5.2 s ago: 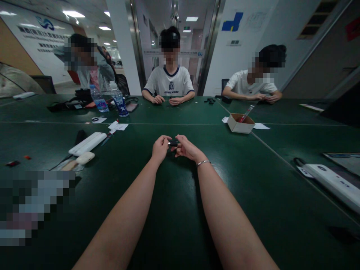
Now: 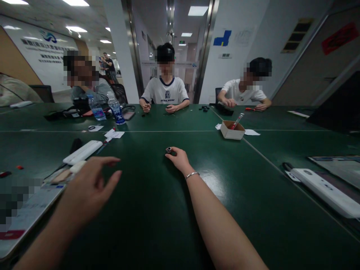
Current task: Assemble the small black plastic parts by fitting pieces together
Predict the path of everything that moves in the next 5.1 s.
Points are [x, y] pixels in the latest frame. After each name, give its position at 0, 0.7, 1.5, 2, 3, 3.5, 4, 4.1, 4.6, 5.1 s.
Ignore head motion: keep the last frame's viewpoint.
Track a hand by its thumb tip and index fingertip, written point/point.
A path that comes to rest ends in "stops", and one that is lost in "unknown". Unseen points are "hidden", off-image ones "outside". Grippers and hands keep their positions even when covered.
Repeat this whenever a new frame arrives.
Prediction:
right hand: [166, 154]/[165, 150] [168, 153]/[168, 149] [171, 149]/[172, 146] [170, 151]/[171, 147] [170, 150]/[171, 147] [171, 147]/[173, 148] [172, 146]/[174, 148] stops

